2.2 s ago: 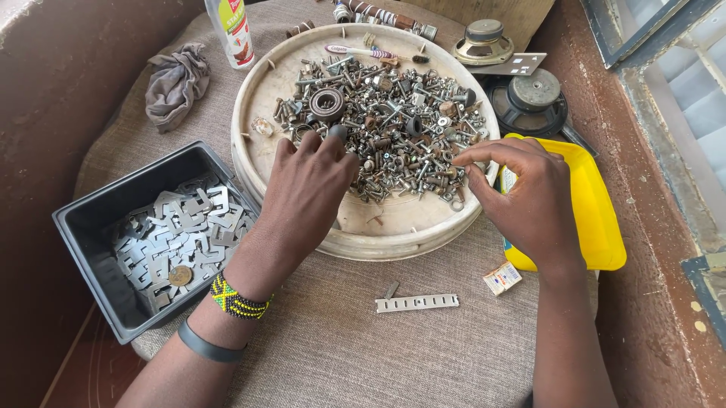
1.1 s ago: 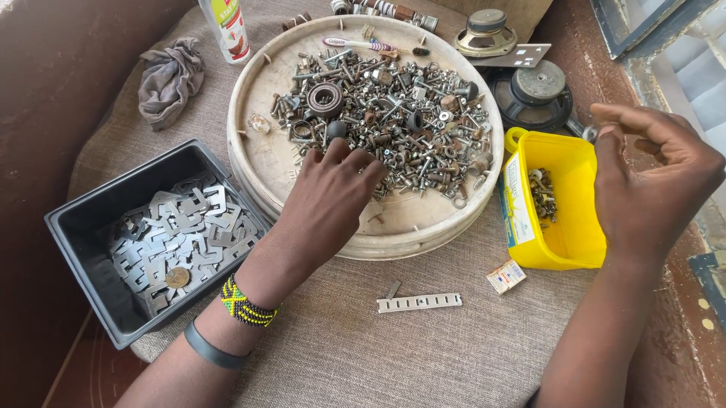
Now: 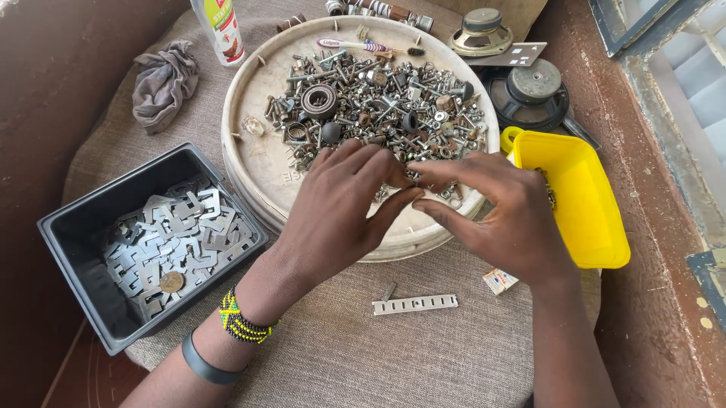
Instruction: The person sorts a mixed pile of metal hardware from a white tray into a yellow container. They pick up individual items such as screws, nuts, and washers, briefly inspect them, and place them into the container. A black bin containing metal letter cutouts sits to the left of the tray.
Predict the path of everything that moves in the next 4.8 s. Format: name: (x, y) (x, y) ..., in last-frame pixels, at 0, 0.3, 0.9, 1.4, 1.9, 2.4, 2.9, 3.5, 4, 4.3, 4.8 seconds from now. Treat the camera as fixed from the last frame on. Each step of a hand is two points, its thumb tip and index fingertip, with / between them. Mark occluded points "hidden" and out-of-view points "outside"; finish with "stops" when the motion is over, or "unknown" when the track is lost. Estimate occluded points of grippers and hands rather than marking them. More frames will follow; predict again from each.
small dark screw: (414, 178) (431, 181) hidden hidden hidden hidden hidden hidden hidden hidden hidden
left hand: (419, 190)/(395, 186) (413, 190)/(403, 186) (352, 181)/(357, 178) (370, 188)/(362, 182) (379, 175)/(367, 171) (391, 187)/(387, 174) (371, 201)/(364, 192) (383, 184)/(382, 184) (409, 180)/(407, 179) (404, 173)/(404, 168) (401, 174)/(399, 170)
right hand: (416, 207)/(417, 167) (440, 187)/(443, 166) (596, 144)/(581, 104) (517, 155)/(489, 147) (456, 171)/(443, 165) (471, 169)/(467, 154) (567, 143)/(543, 128) (466, 172)/(452, 160) (398, 200)/(405, 151) (406, 192)/(411, 169) (413, 187)/(411, 168)

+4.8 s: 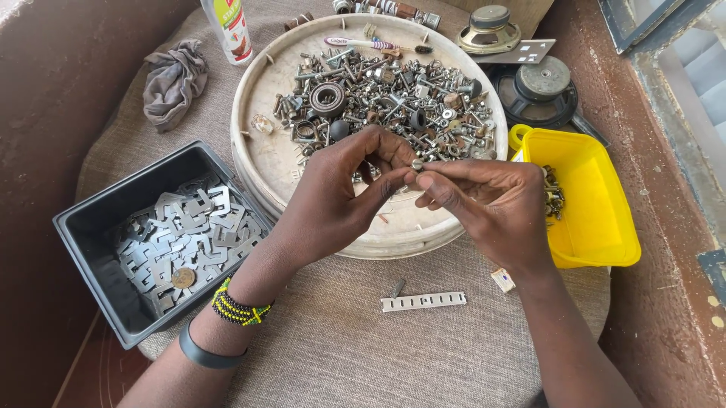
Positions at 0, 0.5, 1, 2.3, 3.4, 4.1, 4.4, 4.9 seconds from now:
round-headed silver bolt: (416, 165) (412, 165) (403, 150) (440, 174) hidden hidden hidden hidden
left hand: (412, 170)/(409, 167) (413, 170)/(405, 166) (410, 164)/(404, 162) (416, 179)/(408, 157) (363, 181)/(372, 177) (366, 182)/(367, 175) (356, 179)/(360, 170) (364, 173)/(364, 170)
right hand: (423, 183)/(421, 164) (571, 112)/(570, 101) (489, 149)/(484, 143) (456, 182)/(459, 169) (403, 209)/(388, 182) (386, 195)/(378, 181) (370, 209)/(364, 197) (375, 209)/(378, 199)

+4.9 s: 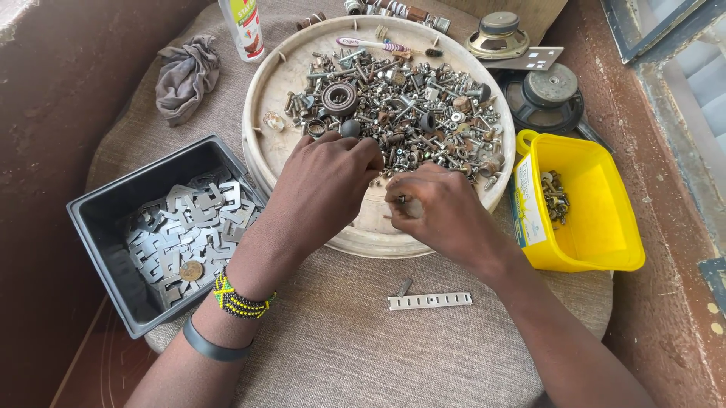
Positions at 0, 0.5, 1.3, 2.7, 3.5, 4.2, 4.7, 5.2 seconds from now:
small silver screw: hidden hidden hidden (417, 181) (612, 131) hidden hidden hidden
left hand: (373, 171)/(373, 168) (402, 159)/(412, 160) (404, 178)/(425, 167) (418, 166)/(423, 166) (415, 168)/(421, 158) (405, 152)/(417, 156) (406, 156)/(412, 157) (404, 153)/(410, 156)
right hand: (382, 206)/(385, 197) (427, 170)/(428, 153) (416, 185)/(407, 164) (421, 185)/(427, 161) (616, 137)/(619, 124) (416, 190)/(421, 167) (435, 176)/(442, 170) (537, 150)/(535, 144)

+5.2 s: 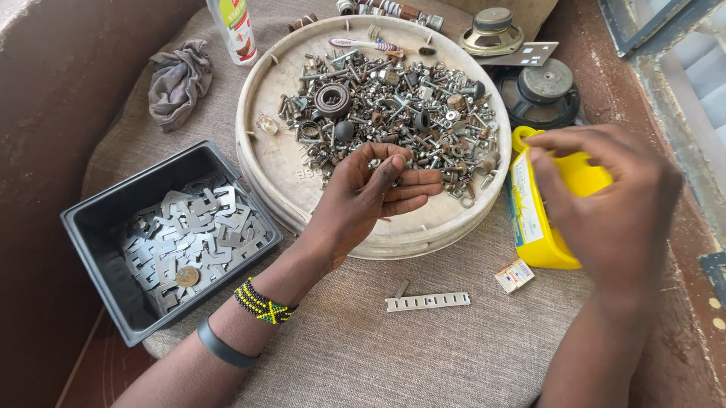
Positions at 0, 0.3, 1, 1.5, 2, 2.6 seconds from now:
left hand: (400, 155)/(407, 159) (408, 164)/(417, 164) (417, 188)/(422, 157) (404, 166)/(415, 152) (410, 180)/(433, 170) (326, 174)/(361, 162)
right hand: (534, 150)/(533, 145) (405, 197)/(414, 174) (553, 146)/(552, 136) (461, 178)/(456, 145) (418, 202)/(401, 173) (631, 151)/(624, 129)

